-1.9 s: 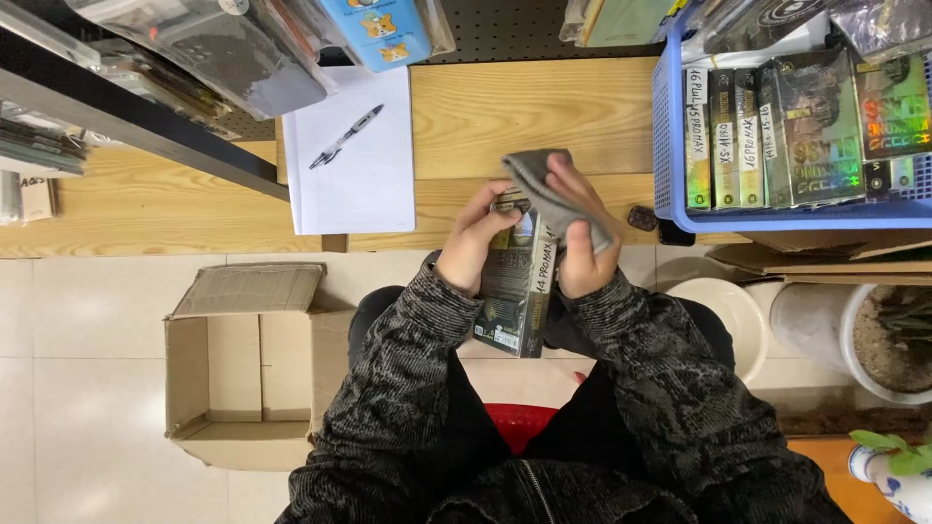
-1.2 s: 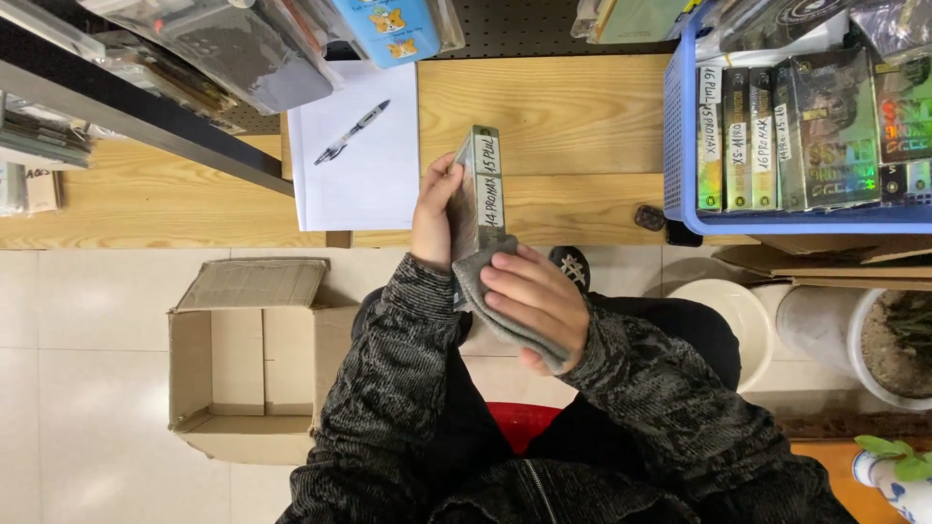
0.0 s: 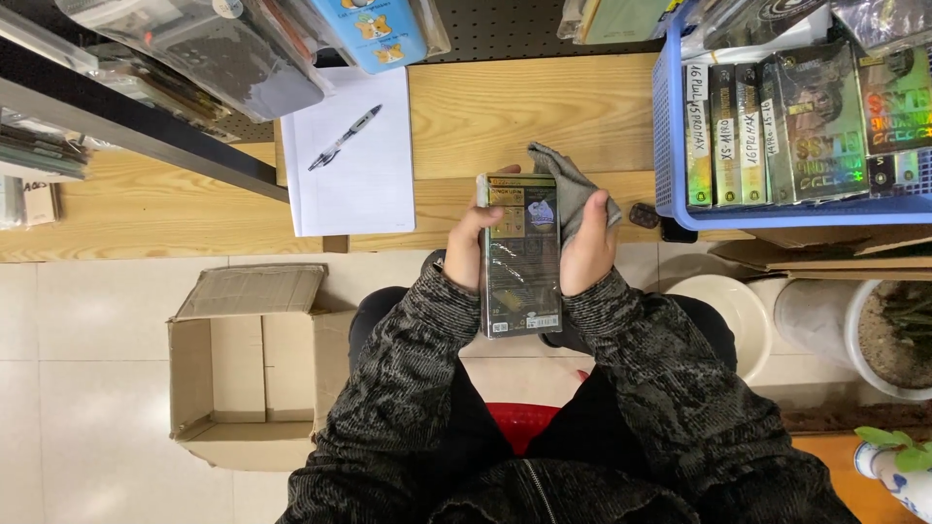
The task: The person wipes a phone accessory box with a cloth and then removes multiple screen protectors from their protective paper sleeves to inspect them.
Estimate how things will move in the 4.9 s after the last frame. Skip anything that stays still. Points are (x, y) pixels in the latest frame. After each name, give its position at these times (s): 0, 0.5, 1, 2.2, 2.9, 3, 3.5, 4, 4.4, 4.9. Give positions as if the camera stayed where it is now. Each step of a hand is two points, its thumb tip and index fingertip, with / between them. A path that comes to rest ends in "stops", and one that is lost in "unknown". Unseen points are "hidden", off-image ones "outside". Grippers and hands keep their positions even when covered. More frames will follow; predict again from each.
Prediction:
holographic screen protector box: (520, 255) (451, 202) (507, 284) (513, 273) (455, 205) (474, 206) (517, 278) (517, 268) (435, 200) (507, 270)
grey cleaning cloth: (572, 189) (458, 270) (524, 201) (526, 197) (463, 262) (483, 246) (530, 205) (561, 191) (463, 262) (517, 206)
left hand: (509, 202)/(523, 163) (390, 157)/(433, 128) (475, 200)/(509, 189) (513, 196)/(547, 185) (400, 163)/(439, 141) (426, 170)/(473, 152) (512, 205)/(534, 184) (532, 200)/(541, 177) (380, 154)/(404, 136) (501, 174)/(529, 160)
right hand: (595, 185)/(608, 184) (467, 350)/(428, 287) (507, 252)/(504, 186) (532, 217)/(534, 151) (452, 318)/(436, 258) (470, 293)/(460, 232) (531, 228)/(537, 166) (584, 157)/(589, 156) (458, 316)/(436, 259) (517, 241)/(513, 175)

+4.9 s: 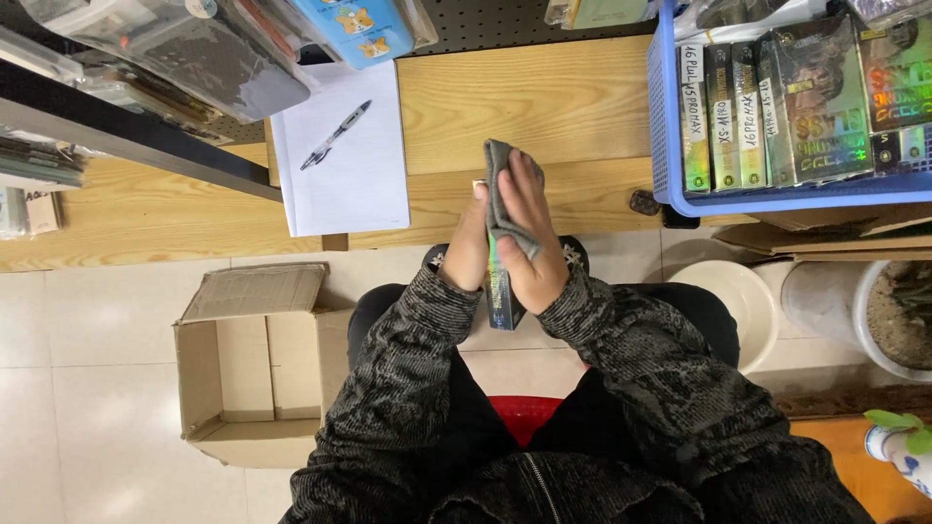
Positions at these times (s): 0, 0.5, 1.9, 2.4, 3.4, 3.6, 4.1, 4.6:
holographic screen protector box: (501, 265) (435, 196) (441, 200) (437, 196) (429, 195) (422, 190) (425, 195) (498, 196)
grey cleaning cloth: (507, 199) (543, 201) (538, 224) (506, 228) (527, 211) (529, 228) (526, 226) (584, 188)
left hand: (490, 167)/(520, 152) (352, 162)/(399, 138) (368, 187)/(394, 153) (367, 180)/(403, 155) (346, 177)/(394, 149) (337, 182)/(369, 155) (349, 202)/(356, 170) (508, 258)/(471, 147)
right hand: (508, 236)/(502, 168) (573, 200)/(552, 157) (559, 211)/(532, 182) (479, 303)/(471, 231) (556, 217)/(544, 193) (538, 248)/(510, 178) (533, 241)/(527, 187) (622, 228)/(625, 210)

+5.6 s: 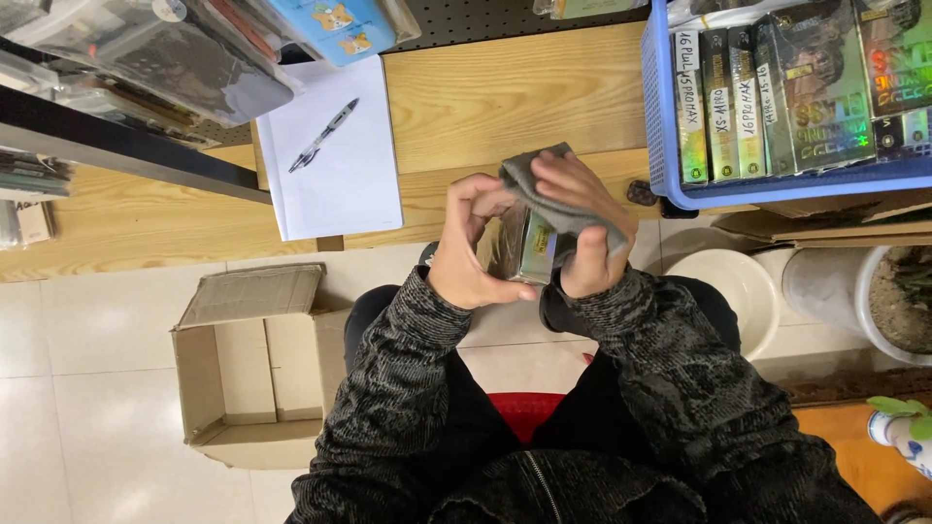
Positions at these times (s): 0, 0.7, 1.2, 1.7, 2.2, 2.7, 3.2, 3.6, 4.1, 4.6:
holographic screen protector box: (526, 243) (482, 220) (474, 217) (508, 206) (461, 194) (444, 176) (457, 203) (415, 205) (477, 208) (493, 253)
grey cleaning cloth: (556, 195) (514, 208) (513, 210) (561, 181) (492, 205) (515, 233) (513, 231) (471, 245) (485, 242) (547, 185)
left hand: (536, 303)/(495, 179) (537, 240)/(454, 150) (533, 243)/(461, 154) (546, 244)/(489, 159) (513, 201)/(444, 142) (496, 189)/(388, 128) (440, 169)/(382, 130) (346, 165)/(369, 132) (423, 168)/(477, 148) (468, 175)/(496, 155)
right hand: (596, 234)/(537, 186) (545, 257)/(499, 204) (549, 256)/(498, 211) (600, 183)/(547, 138) (497, 258)/(475, 189) (543, 249)/(484, 213) (526, 216)/(504, 179) (471, 289)/(454, 237) (450, 315)/(427, 254) (586, 161)/(547, 134)

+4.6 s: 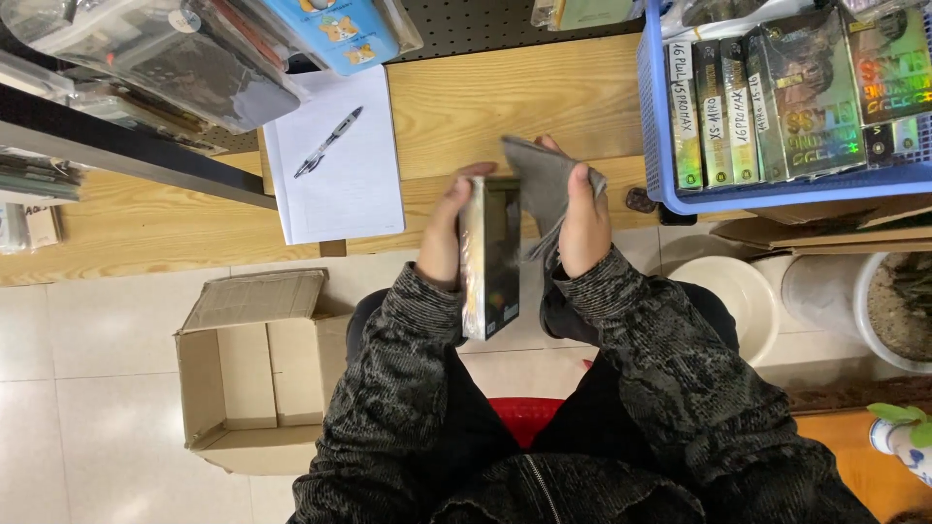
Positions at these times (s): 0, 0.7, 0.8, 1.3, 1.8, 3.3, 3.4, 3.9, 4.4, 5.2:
holographic screen protector box: (492, 256) (471, 190) (467, 188) (431, 195) (459, 197) (468, 229) (468, 228) (462, 226) (462, 223) (470, 242)
grey cleaning cloth: (545, 189) (543, 232) (541, 234) (522, 231) (465, 254) (594, 113) stops
left hand: (469, 180)/(495, 160) (409, 166)/(384, 133) (411, 170)/(381, 130) (349, 162)/(378, 124) (399, 171)/(444, 135) (412, 167)/(444, 142) (410, 167)/(445, 141) (404, 167)/(439, 139) (394, 164)/(431, 139) (398, 179)/(460, 142)
right hand: (582, 165)/(545, 140) (523, 164)/(546, 192) (531, 182)/(551, 200) (528, 195)/(552, 211) (442, 315)/(428, 250) (596, 117)/(629, 131) (581, 134)/(638, 128) (553, 152)/(577, 117) (564, 160)/(581, 200) (604, 341)/(621, 304)

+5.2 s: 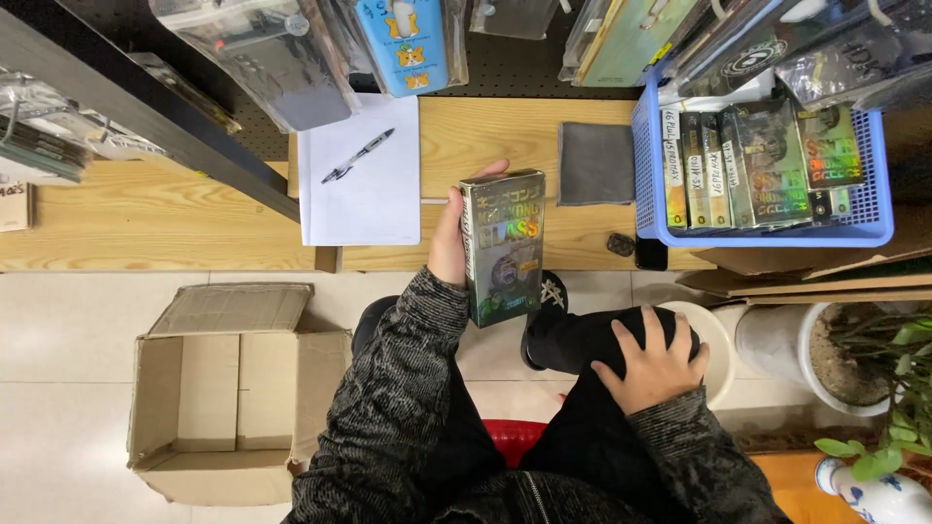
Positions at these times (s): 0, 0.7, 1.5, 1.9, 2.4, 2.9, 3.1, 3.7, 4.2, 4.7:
holographic screen protector box: (504, 246) (494, 238) (538, 212) (545, 219) (550, 212) (542, 200) (537, 196) (535, 197) (578, 176) (539, 170)
stack of screen protectors in white sleeves: hidden hidden hidden hidden (541, 213) (532, 201) (529, 200) (527, 201) (589, 167) hidden
left hand: (451, 183)/(504, 160) (431, 193)/(467, 172) (551, 229)/(530, 177) (542, 245)/(536, 185) (560, 258)/(515, 167) (550, 241)/(519, 164) (546, 236)/(513, 160) (551, 237)/(504, 162) (530, 259)/(497, 196) (484, 182)/(461, 173)
right hand: (599, 358)/(618, 323) (511, 215)/(511, 190) (555, 218)/(557, 186) (557, 220)/(561, 196) (576, 193)/(576, 177) (559, 220)/(551, 209) (549, 229)/(563, 229) (528, 234)/(556, 226) (584, 194)/(614, 211) (595, 190)/(611, 209)

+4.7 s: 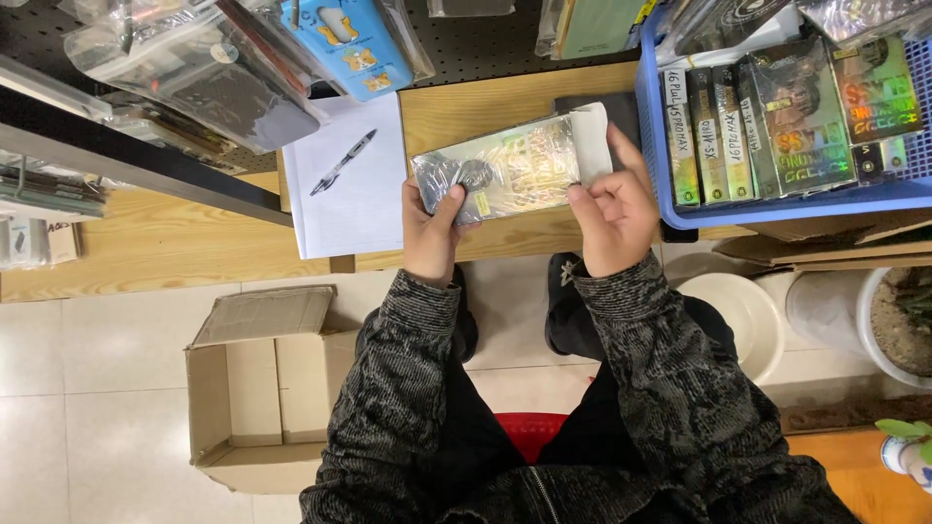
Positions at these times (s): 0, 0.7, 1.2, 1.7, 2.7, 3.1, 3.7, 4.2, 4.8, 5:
holographic screen protector box: (507, 169) (527, 201) (472, 177) (412, 151) (438, 152) (438, 152) (416, 135) stops
stack of screen protectors in white sleeves: hidden hidden (560, 181) (611, 136) (596, 149) (584, 157) (556, 264) (498, 206) (496, 189) (498, 185)
left hand: (457, 184)/(437, 175) (504, 225)/(475, 205) (418, 178)/(394, 165) (360, 183)/(342, 200) (442, 190)/(444, 194) (441, 189)/(437, 209) (545, 260)/(567, 248) (526, 221)/(506, 177) (475, 193)/(468, 154) (466, 197)/(453, 167)
right hand: (573, 184)/(592, 203) (594, 173)/(562, 172) (553, 175)/(555, 160) (669, 136)/(676, 128) (650, 144)/(656, 139) (635, 146)/(642, 145) (564, 226)/(560, 194) (509, 227)/(515, 192) (518, 198)/(528, 190) (523, 190)/(533, 184)

